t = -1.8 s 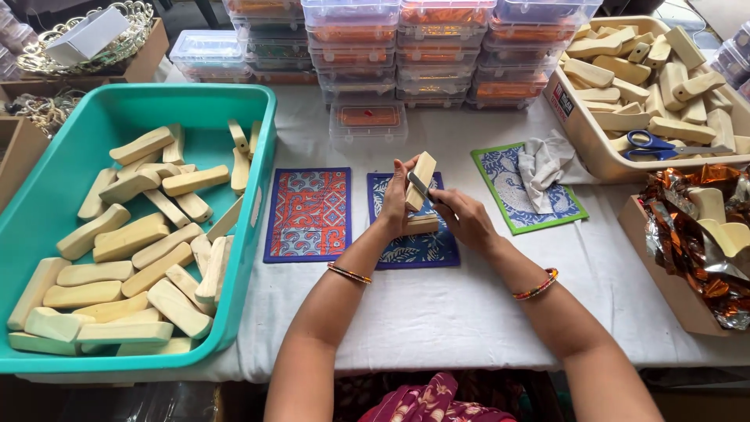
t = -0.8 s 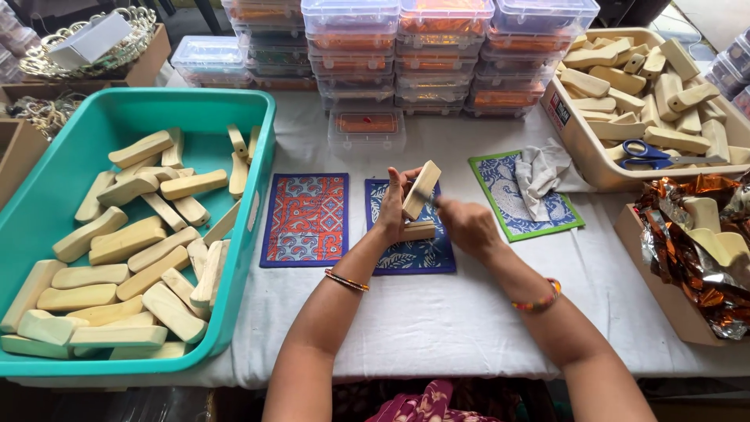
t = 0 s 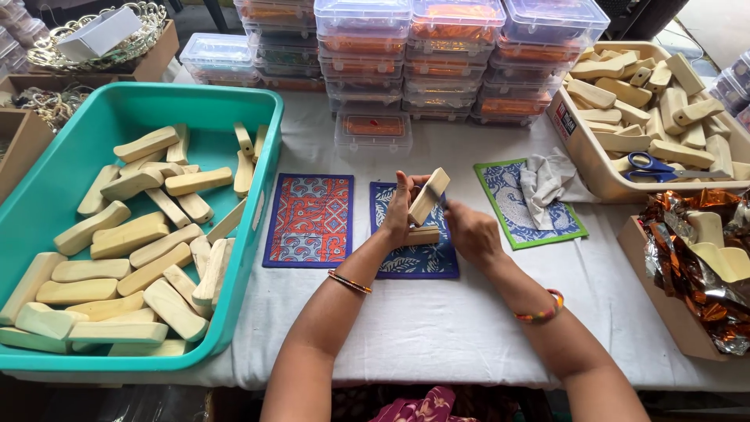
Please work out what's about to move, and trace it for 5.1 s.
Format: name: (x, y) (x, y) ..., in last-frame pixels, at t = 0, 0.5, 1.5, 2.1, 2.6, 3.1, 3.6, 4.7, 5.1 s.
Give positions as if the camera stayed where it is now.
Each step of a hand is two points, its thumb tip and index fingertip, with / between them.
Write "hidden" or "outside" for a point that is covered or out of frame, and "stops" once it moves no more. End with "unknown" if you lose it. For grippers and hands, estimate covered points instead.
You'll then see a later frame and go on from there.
small metal knife: (442, 198) (446, 192) (432, 212) (432, 223) (441, 210) (449, 195) (452, 191) (465, 184) (446, 200)
left hand: (396, 174)/(431, 177) (395, 173)/(431, 177) (417, 179)/(429, 175) (418, 186)/(431, 178) (419, 191)/(432, 175) (416, 184)/(431, 178) (418, 187)/(430, 183) (408, 178)/(428, 174) (417, 186)/(432, 182)
right hand: (444, 213)/(447, 206) (447, 205)/(450, 201) (444, 216)/(444, 206) (447, 217)/(451, 215) (447, 214)/(453, 210) (452, 206)/(457, 205) (454, 204)/(459, 204) (466, 198)/(467, 197) (448, 211)/(453, 208)

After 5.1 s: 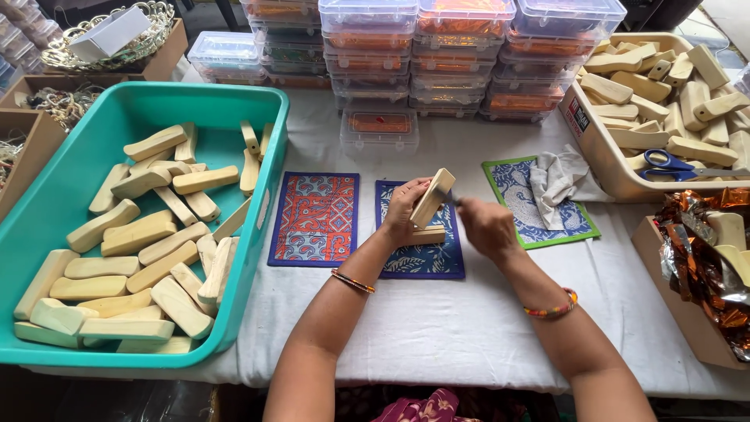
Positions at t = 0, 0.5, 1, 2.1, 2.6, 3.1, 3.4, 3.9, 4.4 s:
small metal knife: (454, 197) (455, 186) (441, 206) (434, 214) (434, 215) (465, 180) (452, 194) (437, 212) (430, 215)
right hand: (455, 208)/(461, 205) (459, 199)/(463, 199) (447, 209)/(455, 209) (444, 213)/(450, 209) (449, 209)/(459, 218) (469, 193)/(470, 194) (453, 207)/(459, 209) (441, 215)/(449, 214) (444, 210)/(453, 218)

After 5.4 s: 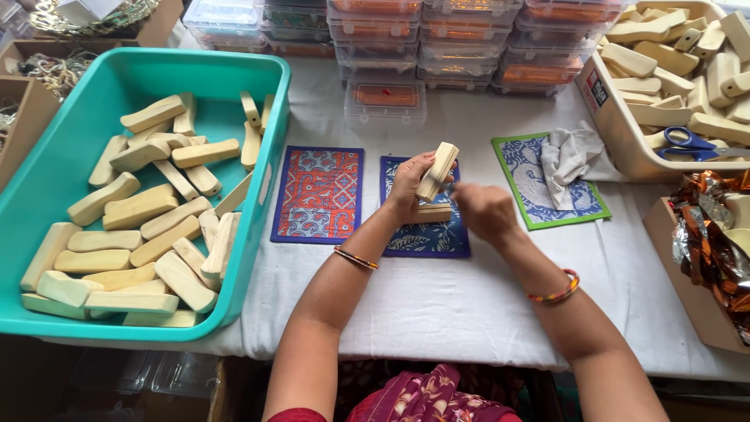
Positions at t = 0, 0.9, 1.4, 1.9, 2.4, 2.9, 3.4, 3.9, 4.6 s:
pale wooden handle: (437, 171) (438, 172) (439, 172) (439, 174) (433, 171) (435, 156) stops
pale wooden handle: (431, 212) (431, 212) (431, 212) (431, 212) (431, 212) (436, 178) (437, 178) (439, 178) (431, 176)
small metal knife: (448, 185) (457, 176) (439, 195) (462, 169) (470, 161) (448, 190) (483, 154) (445, 188) (456, 176)
left hand: (429, 156)/(445, 152) (430, 156)/(442, 147) (429, 154)/(444, 150) (433, 159)/(447, 155) (437, 185)/(427, 177) (430, 158)/(442, 154) (426, 158)/(441, 156) (430, 152)/(444, 156) (404, 148)/(441, 154)
right hand: (453, 191)/(461, 191) (459, 186)/(466, 189) (451, 195)/(460, 194) (467, 174)/(471, 175) (478, 175)/(483, 175) (451, 196)/(459, 192) (485, 173)/(484, 174) (453, 197)/(462, 192) (456, 188)/(464, 191)

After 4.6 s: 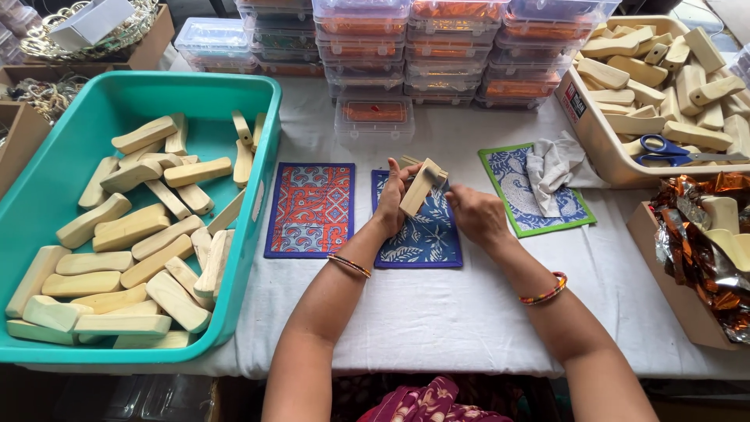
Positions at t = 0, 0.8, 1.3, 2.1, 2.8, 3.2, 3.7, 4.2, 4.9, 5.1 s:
small metal knife: (443, 186) (424, 204) (430, 199) (437, 187) (430, 197) (438, 188) (458, 167) (439, 198) (429, 202) (417, 216)
left hand: (392, 161)/(427, 166) (383, 162)/(422, 163) (385, 161)/(426, 166) (384, 162)/(425, 167) (387, 162)/(426, 168) (387, 163)/(426, 168) (403, 165)/(422, 166) (417, 172)/(429, 171) stops
right hand: (443, 199)/(451, 201) (435, 208)/(443, 205) (437, 201)/(445, 201) (439, 200)/(446, 199) (432, 208)/(439, 203) (440, 201)/(448, 200) (463, 178)/(461, 183) (445, 196)/(453, 196) (435, 209)/(443, 205) (432, 214)/(439, 210)

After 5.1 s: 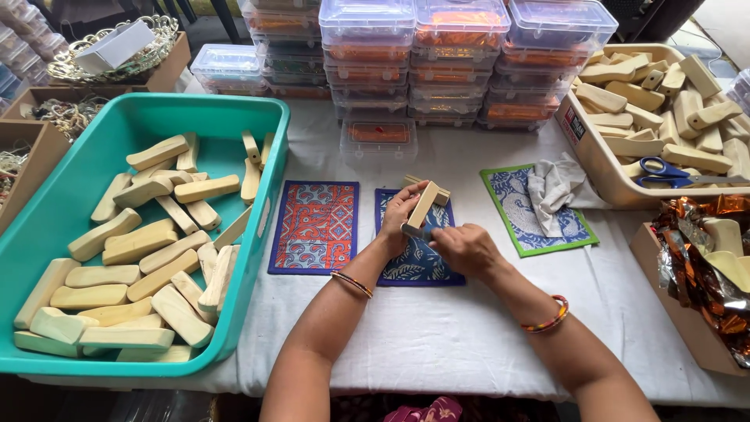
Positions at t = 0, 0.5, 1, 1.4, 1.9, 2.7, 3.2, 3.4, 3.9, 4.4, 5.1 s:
pale wooden handle: (422, 206) (420, 207) (414, 203) (420, 206) (418, 207) (420, 206) (421, 208) (418, 204) (414, 208) (422, 205) (416, 223)
small metal knife: (421, 233) (431, 220) (458, 179) (436, 206) (441, 194) (432, 213) (421, 227) (441, 209) (438, 207) (434, 209) (427, 233)
left hand: (417, 193)/(427, 181) (415, 195)/(426, 184) (408, 185)/(424, 183) (415, 188)/(433, 188) (415, 192)/(428, 189) (416, 191)/(429, 190) (416, 191)/(429, 189) (413, 188)/(423, 179) (408, 186)/(421, 179) (419, 189)/(427, 178) (401, 203)/(420, 196)
right hand: (436, 232)/(442, 228) (438, 225)/(445, 224) (465, 198)/(465, 202) (442, 217)/(451, 218) (445, 209)/(451, 213) (437, 221)/(443, 219) (436, 228)/(442, 228) (447, 218)/(453, 216) (442, 217)/(449, 216) (439, 219)/(449, 221) (436, 241)/(447, 241)

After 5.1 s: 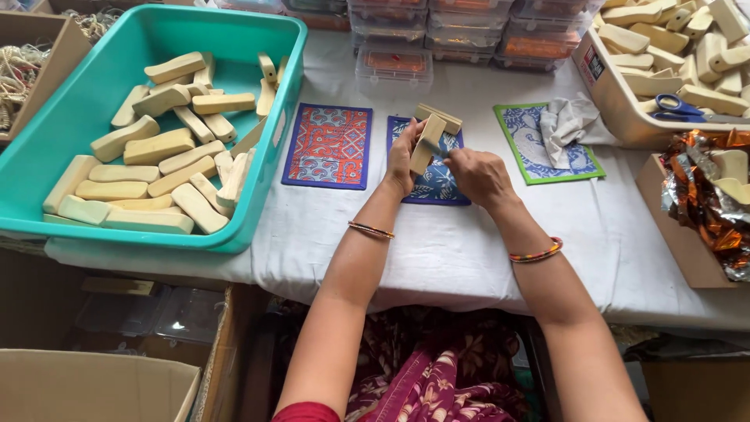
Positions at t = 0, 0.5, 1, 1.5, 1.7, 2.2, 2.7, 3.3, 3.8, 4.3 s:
small metal knife: (437, 149) (450, 140) (452, 135) (450, 140) (432, 158) (455, 134) (447, 136) (446, 135) (439, 149) (435, 156)
left hand: (414, 122)/(432, 119) (392, 113)/(434, 115) (391, 114)/(431, 113) (392, 114)/(434, 115) (393, 115)/(434, 116) (391, 114)/(432, 116) (390, 114)/(431, 115) (393, 115)/(431, 119) (405, 114)/(431, 119) (396, 115)/(430, 117)
right hand: (445, 157)/(456, 158) (453, 147)/(460, 150) (450, 155)/(460, 157) (447, 157)/(458, 159) (448, 155)/(459, 160) (459, 144)/(468, 148) (446, 154)/(458, 156) stops

